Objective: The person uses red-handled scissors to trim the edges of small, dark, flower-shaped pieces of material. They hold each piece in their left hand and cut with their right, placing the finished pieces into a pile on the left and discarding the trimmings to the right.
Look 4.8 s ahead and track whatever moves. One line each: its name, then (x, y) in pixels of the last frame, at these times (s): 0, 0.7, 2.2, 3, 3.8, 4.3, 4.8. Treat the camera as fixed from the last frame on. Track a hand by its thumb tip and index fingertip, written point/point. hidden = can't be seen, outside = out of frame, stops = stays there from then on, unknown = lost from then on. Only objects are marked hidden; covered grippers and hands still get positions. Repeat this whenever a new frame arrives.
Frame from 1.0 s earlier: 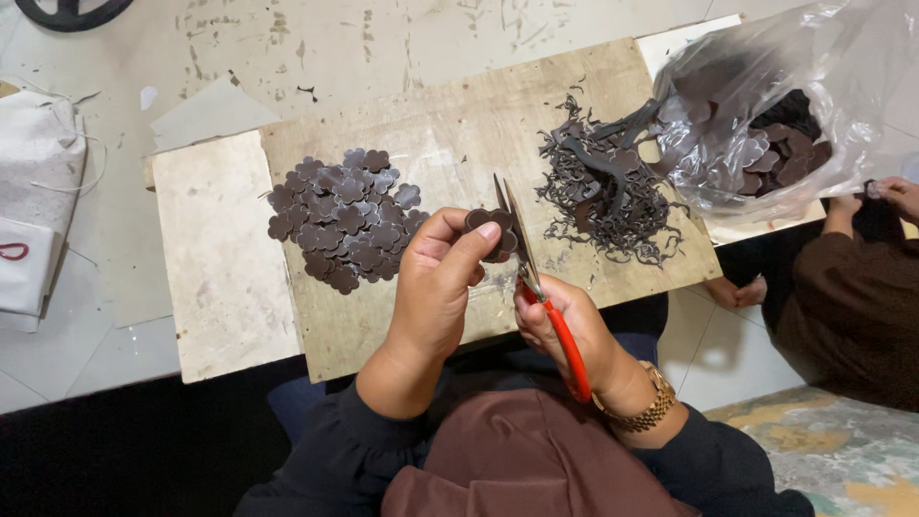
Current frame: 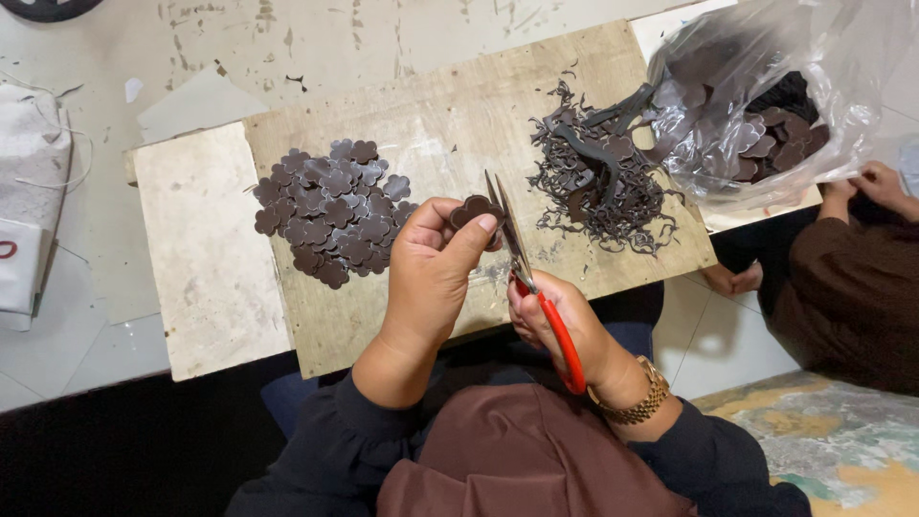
left hand: (486, 221)/(480, 219) (473, 217)/(470, 213) (481, 222)/(467, 196) (484, 220)/(457, 182) (490, 228)/(466, 189) (485, 229)/(466, 197) (486, 233)/(470, 206)

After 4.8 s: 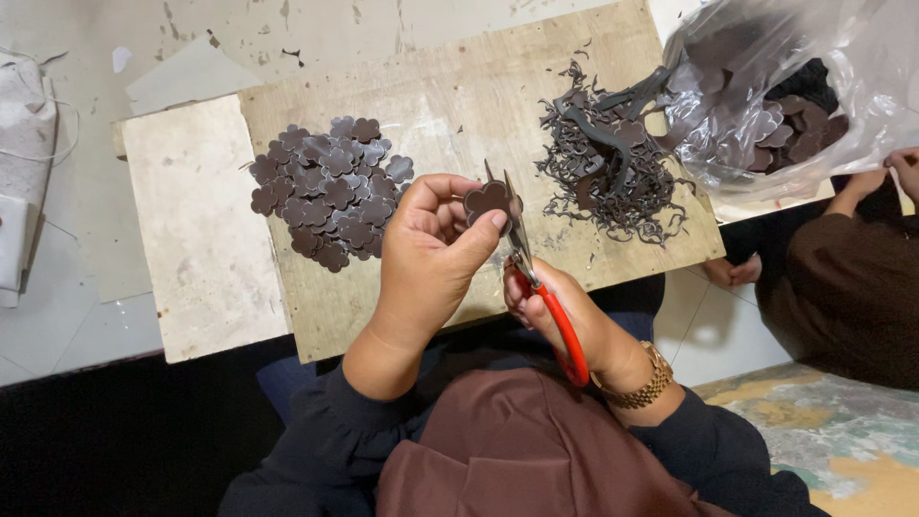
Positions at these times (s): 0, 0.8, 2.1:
dark brown flower-shaped piece: (490, 205) (493, 214) (499, 222)
left hand: (495, 217)/(479, 189) (497, 222)/(479, 212) (501, 224)/(499, 217)

